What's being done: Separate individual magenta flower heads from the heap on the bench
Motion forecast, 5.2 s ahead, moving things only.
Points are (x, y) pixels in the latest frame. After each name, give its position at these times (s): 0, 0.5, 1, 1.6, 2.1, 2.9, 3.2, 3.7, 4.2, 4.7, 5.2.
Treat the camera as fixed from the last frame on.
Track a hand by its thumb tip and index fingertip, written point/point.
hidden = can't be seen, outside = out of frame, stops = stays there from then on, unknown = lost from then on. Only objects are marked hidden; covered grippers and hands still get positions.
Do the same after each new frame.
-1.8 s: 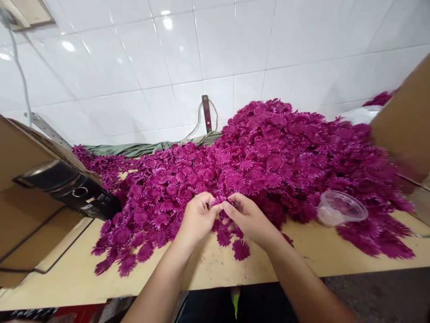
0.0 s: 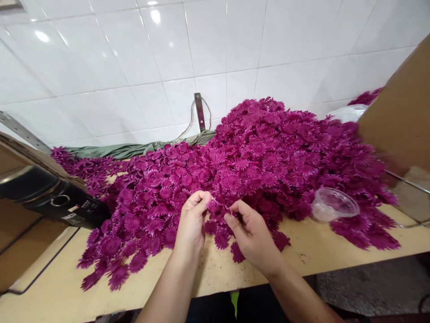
magenta flower head: hidden hidden hidden hidden (241, 200) (239, 200) (240, 200) (231, 198) (233, 198) hidden hidden
small clump of magenta flower heads: hidden hidden hidden hidden hidden hidden hidden hidden hidden (238, 205) (228, 204)
left hand: (215, 195)/(208, 204) (210, 185)/(206, 193) (224, 195)/(222, 190) (228, 189)/(229, 186) (238, 202)/(238, 209) (241, 201)/(232, 212) (242, 199)/(229, 211) (231, 194)/(222, 209) (229, 196)/(229, 193) (242, 203)/(243, 198) (232, 196)/(228, 214)
right hand: (227, 214)/(229, 221) (249, 210)/(248, 215) (255, 208)/(251, 211) (252, 201)/(250, 204) (250, 203)/(246, 205) (243, 205)/(240, 199) (244, 203)/(243, 203) (238, 194)/(249, 211) (236, 197)/(230, 201) (246, 197)/(242, 200) (231, 208)/(226, 196)

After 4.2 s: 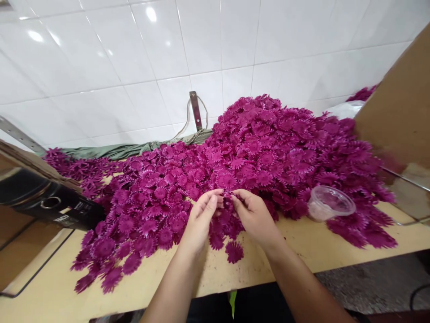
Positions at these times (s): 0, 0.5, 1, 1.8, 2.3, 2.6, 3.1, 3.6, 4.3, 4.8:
small clump of magenta flower heads: hidden (232, 205) (222, 204) (221, 201) (221, 204) (221, 197) (217, 204) (221, 208) (227, 214) (225, 209)
left hand: (222, 196)/(223, 193) (235, 203)/(237, 198) (226, 196)/(222, 214) (229, 206)/(230, 213) (224, 205)/(227, 215) (225, 201)/(224, 212) (224, 203)/(222, 207) (221, 205)/(224, 213) (226, 208)/(233, 210) (229, 211)/(233, 209)
right hand: (230, 196)/(224, 201) (240, 197)/(236, 200) (224, 208)/(220, 196) (223, 189)/(225, 204) (224, 196)/(221, 202) (223, 186)/(220, 192) (238, 146)/(233, 134) (224, 209)/(217, 205) (228, 210)/(223, 208) (231, 202)/(225, 204)

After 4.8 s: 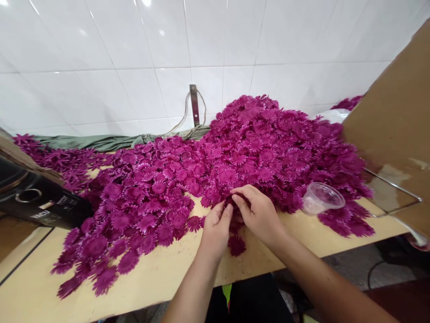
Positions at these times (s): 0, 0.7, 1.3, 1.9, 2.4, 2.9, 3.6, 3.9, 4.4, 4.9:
small clump of magenta flower heads: (232, 203) (236, 208) (242, 212) (237, 213) (235, 209) (233, 208) (201, 208) (213, 207) (218, 206) (222, 204)
left hand: (238, 204)/(239, 203) (237, 202)/(235, 216) (235, 206)/(233, 222) (234, 214)/(234, 228) (236, 206)/(232, 215) (234, 203)/(230, 212) (204, 199)/(202, 210) (223, 207)/(219, 201) (214, 198)/(217, 213) (226, 206)/(225, 208)
right hand: (237, 196)/(230, 198) (245, 200)/(238, 204) (232, 219)/(233, 210) (238, 209)/(238, 216) (234, 208)/(239, 216) (231, 209)/(236, 218) (269, 147)/(273, 162) (247, 146)/(249, 138) (219, 212)/(218, 205) (225, 196)/(223, 205)

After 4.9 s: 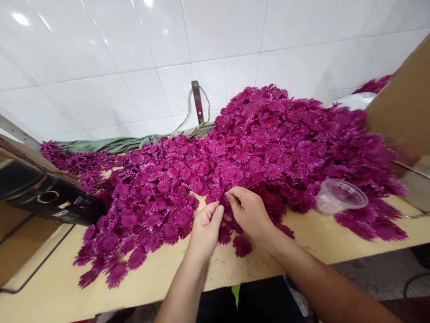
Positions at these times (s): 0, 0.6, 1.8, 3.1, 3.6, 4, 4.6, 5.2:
small clump of magenta flower heads: (225, 204) (220, 206) (219, 206) (217, 204) (211, 206) (183, 196) hidden hidden
magenta flower head: hidden hidden hidden hidden hidden hidden (212, 197) (217, 205)
left hand: (229, 206)/(228, 208) (222, 201)/(222, 210) (223, 203)/(225, 205) (218, 203)/(218, 202) (217, 203)/(211, 204) (181, 190)/(182, 192) (215, 196)/(213, 198) (208, 193)/(207, 198)
right hand: (228, 195)/(226, 205) (221, 207)/(220, 203) (224, 199)/(222, 205) (219, 206)/(223, 209) (213, 205)/(227, 212) (241, 193)/(254, 205) (220, 200)/(219, 205) (228, 232)/(240, 251)

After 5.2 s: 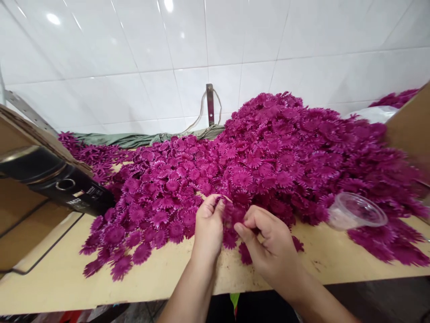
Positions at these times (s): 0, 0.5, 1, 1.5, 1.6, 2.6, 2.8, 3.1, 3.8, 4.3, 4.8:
small clump of magenta flower heads: hidden hidden hidden hidden hidden (239, 216) (238, 212) (241, 210) (218, 223) (228, 211) (236, 207)
left hand: (219, 194)/(217, 200) (239, 213)/(244, 212) (238, 206)/(236, 210) (232, 205)/(232, 209) (236, 205)/(234, 212) (241, 204)/(231, 222) (242, 209)/(236, 220) (241, 213)/(237, 223) (224, 223)/(218, 240) (226, 200)/(222, 219) (238, 215)/(234, 228)
right hand: (239, 236)/(252, 257) (257, 210)/(262, 214) (248, 186)/(248, 180) (236, 225)/(250, 244) (239, 233)/(256, 257) (230, 218)/(240, 221) (244, 210)/(240, 213) (249, 194)/(249, 201) (261, 141)/(262, 142) (221, 216)/(231, 215) (241, 195)/(241, 203)

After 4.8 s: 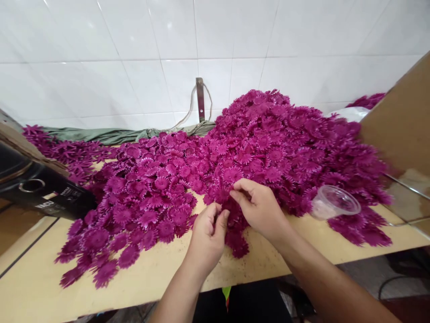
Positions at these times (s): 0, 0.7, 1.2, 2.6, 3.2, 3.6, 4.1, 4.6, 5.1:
small clump of magenta flower heads: (228, 203) (211, 204) (212, 206) (219, 202) (227, 207) (228, 201) (262, 228) (255, 212) (258, 214)
left hand: (230, 211)/(226, 224) (212, 206)/(208, 219) (207, 196)/(215, 211) (223, 204)/(221, 216) (234, 209)/(231, 198) (220, 191)/(223, 198) (201, 156)/(200, 155) (262, 216)/(261, 204) (254, 211)/(269, 210)
right hand: (233, 191)/(233, 199) (235, 153)/(237, 131) (214, 208)/(213, 204) (223, 204)/(219, 193) (229, 191)/(242, 207) (227, 209)/(225, 208) (259, 235)/(254, 239) (264, 200)/(268, 220) (258, 213)/(255, 223)

